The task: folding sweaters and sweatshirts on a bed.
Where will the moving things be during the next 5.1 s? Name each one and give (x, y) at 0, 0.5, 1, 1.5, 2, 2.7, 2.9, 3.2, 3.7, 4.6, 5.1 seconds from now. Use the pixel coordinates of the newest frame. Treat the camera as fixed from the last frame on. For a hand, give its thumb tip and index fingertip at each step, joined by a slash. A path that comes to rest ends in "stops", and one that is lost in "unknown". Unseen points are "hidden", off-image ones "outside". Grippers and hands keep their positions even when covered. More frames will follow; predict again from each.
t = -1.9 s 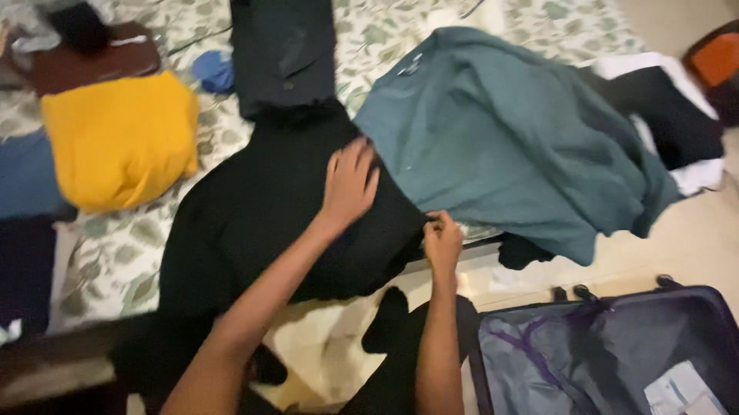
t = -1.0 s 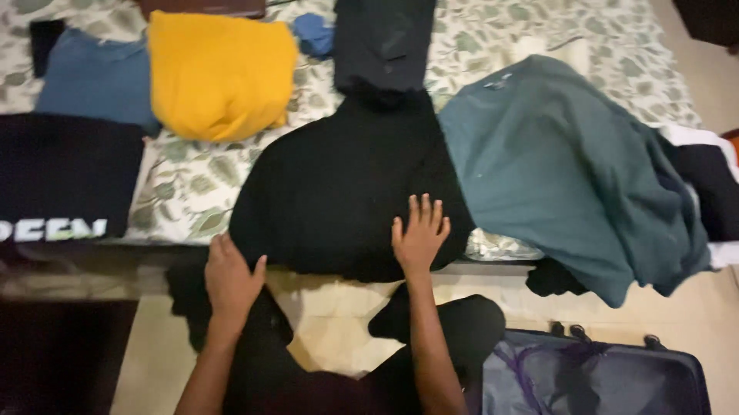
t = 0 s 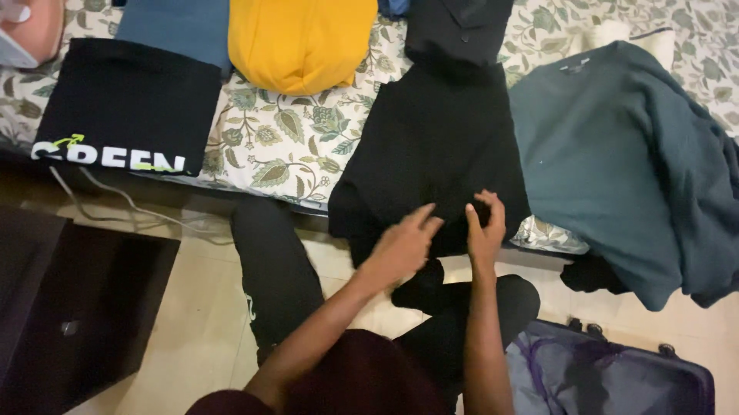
black sweater: (436, 156) (453, 156) (452, 153) (460, 156) (469, 149) (467, 165) (460, 159) (454, 169) (429, 172) (452, 210) (461, 197)
left hand: (421, 240)/(433, 219) (357, 177)/(369, 160) (342, 164)/(343, 142) (343, 166)/(342, 154) (343, 163)/(342, 149) (340, 165)/(343, 156) (338, 166)/(342, 154) (338, 170)/(340, 157) (356, 234)/(342, 222) (346, 245)/(342, 231) (344, 240)/(342, 234)
right hand: (465, 208)/(476, 196) (418, 204)/(447, 192) (429, 157)/(424, 149) (398, 116)/(408, 125) (409, 115)/(422, 102) (477, 217)/(478, 211) (410, 228)/(420, 239) (428, 243)/(433, 249) (437, 263)/(463, 257) (513, 307)/(525, 302) (542, 303)/(546, 296)

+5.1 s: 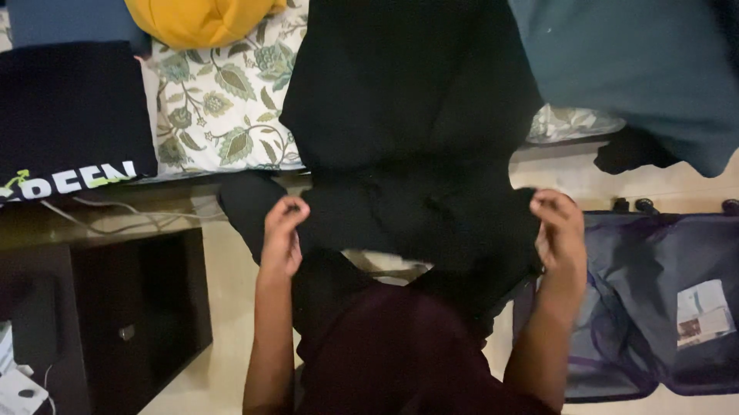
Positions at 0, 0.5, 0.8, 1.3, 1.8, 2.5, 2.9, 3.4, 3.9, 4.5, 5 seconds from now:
black sweater: (413, 121) (408, 71) (400, 74) (404, 77) (404, 82) (403, 85) (407, 89) (396, 155) (397, 78) stops
left hand: (306, 207)/(303, 202) (314, 147)/(292, 124) (306, 128)/(292, 121) (292, 103)/(285, 102) (290, 97)/(283, 102) (319, 176)/(311, 173) (301, 182)/(296, 187) (261, 234)/(234, 227) (254, 46)/(244, 44) (301, 101)/(273, 83) (293, 104)/(269, 79)
right hand: (533, 205)/(536, 196) (493, 134)/(513, 112) (494, 114)/(513, 101) (513, 88)/(525, 88) (514, 88)/(523, 96) (485, 151)/(510, 147) (499, 162)/(494, 156) (520, 221)/(523, 198) (551, 37)/(545, 29) (488, 86)/(527, 72) (505, 101)/(511, 95)

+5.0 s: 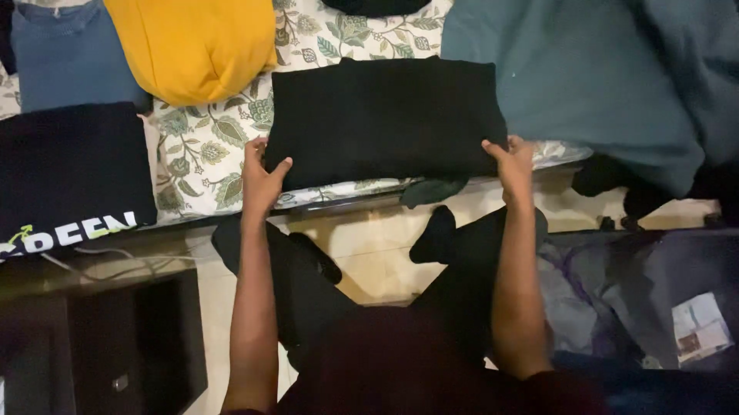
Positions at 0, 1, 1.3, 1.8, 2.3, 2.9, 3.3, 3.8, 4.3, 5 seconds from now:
black sweater: (386, 122) (380, 136) (394, 135) (426, 129) (418, 132) (391, 124) (391, 123) (386, 132) (375, 127) (400, 113)
left hand: (287, 155)/(264, 134) (302, 194)/(256, 181) (306, 172)/(294, 173) (392, 152)/(374, 114) (388, 183)/(389, 151) (380, 112)/(372, 80) (376, 99)/(374, 70) (388, 103)/(366, 61) (403, 177)/(401, 122) (396, 175)/(410, 130)
right hand: (486, 142)/(491, 136) (456, 182)/(493, 159) (481, 166)/(479, 167) (464, 162)/(474, 155) (458, 147)/(475, 111) (398, 178)/(372, 156) (387, 178)/(379, 156) (414, 122)/(429, 102) (396, 136)/(403, 100) (409, 236)/(404, 228)

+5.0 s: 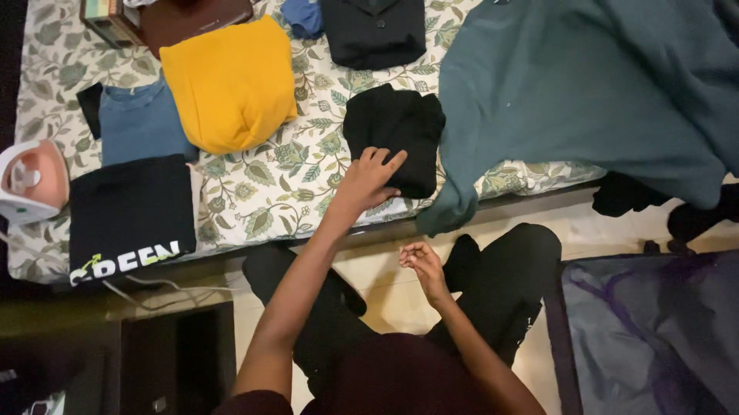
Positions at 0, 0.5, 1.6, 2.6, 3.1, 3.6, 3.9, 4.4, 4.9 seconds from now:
black sweater: (393, 138) (402, 174) (377, 186) (35, 96) (132, 116) (104, 120) (98, 120) (110, 116) (118, 102)
left hand: (394, 194)/(402, 152) (395, 195)/(370, 173) (357, 235)/(359, 227) (53, 127)/(66, 109) (141, 136)/(147, 152) (111, 123)/(86, 157) (137, 122)/(92, 99) (120, 120)/(96, 105) (148, 108)/(115, 94)
right hand: (414, 254)/(410, 247) (440, 192)/(395, 187) (383, 224)/(405, 198) (506, 248)/(509, 246) unknown

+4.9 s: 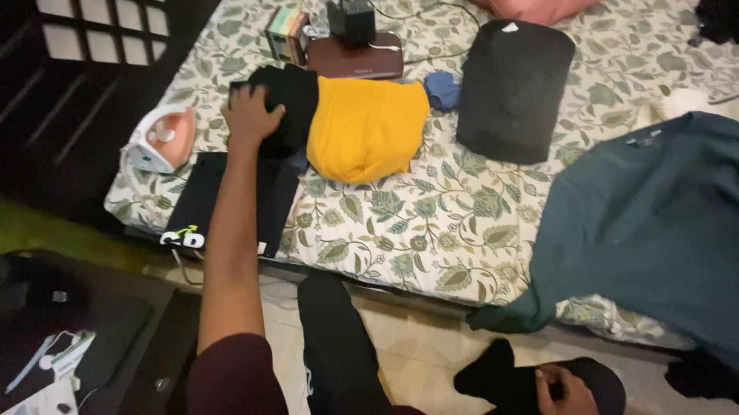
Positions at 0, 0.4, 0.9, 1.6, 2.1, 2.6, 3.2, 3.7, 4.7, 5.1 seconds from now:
black sweater: (277, 108) (277, 99) (307, 120) stops
teal sweatshirt: (647, 225) (647, 225) (647, 225) (738, 255) (694, 291) (598, 277) (446, 302) (423, 324) (387, 332) (398, 341)
left hand: (286, 116)/(265, 96) (295, 113)/(266, 86) (357, 224)/(345, 210) (379, 215)/(368, 200) (392, 230)/(389, 225) (415, 299)/(417, 285) (322, 271)/(316, 250) (365, 300)/(368, 292) (361, 341)/(356, 311) (342, 343)/(338, 314)
right hand: (542, 378)/(546, 376) (531, 376)/(538, 379) (540, 373)/(544, 370) (529, 274)/(561, 269) (440, 274)/(444, 270) (529, 336)/(529, 331) (601, 324)/(655, 318) (475, 356)/(493, 325) (477, 347)/(480, 315) (473, 338)/(467, 317)

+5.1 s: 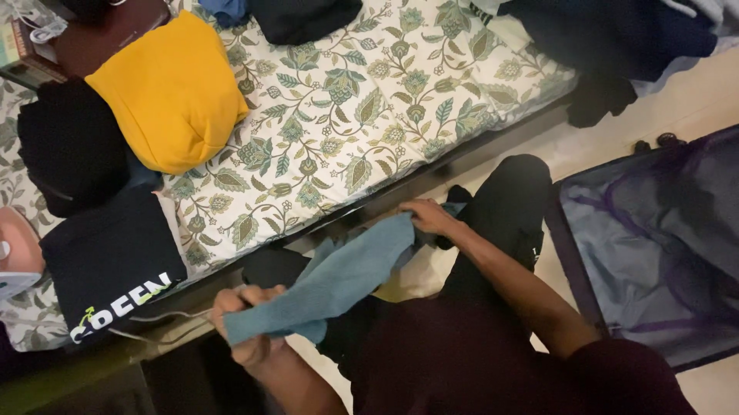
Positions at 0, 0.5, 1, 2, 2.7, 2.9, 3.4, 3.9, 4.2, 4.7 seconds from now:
teal sweatshirt: (341, 274) (361, 235) (388, 218) (349, 152) (362, 159) (358, 164) (366, 144) (374, 130) (377, 129) (367, 137)
left hand: (256, 333)/(239, 312) (165, 321)/(169, 314) (147, 263)/(144, 260) (287, 174)/(261, 158) (284, 175)/(258, 159) (285, 177)/(259, 160) (274, 195)/(255, 179) (241, 240)/(220, 205) (231, 250)/(230, 223) (200, 214)/(192, 199)
right hand: (413, 217)/(398, 205) (540, 118)/(548, 122) (637, 61)/(658, 54) (463, 90)/(477, 73) (506, 78)/(526, 63) (496, 78)/(504, 67) (458, 91)/(471, 72) (463, 92)/(477, 72) stops

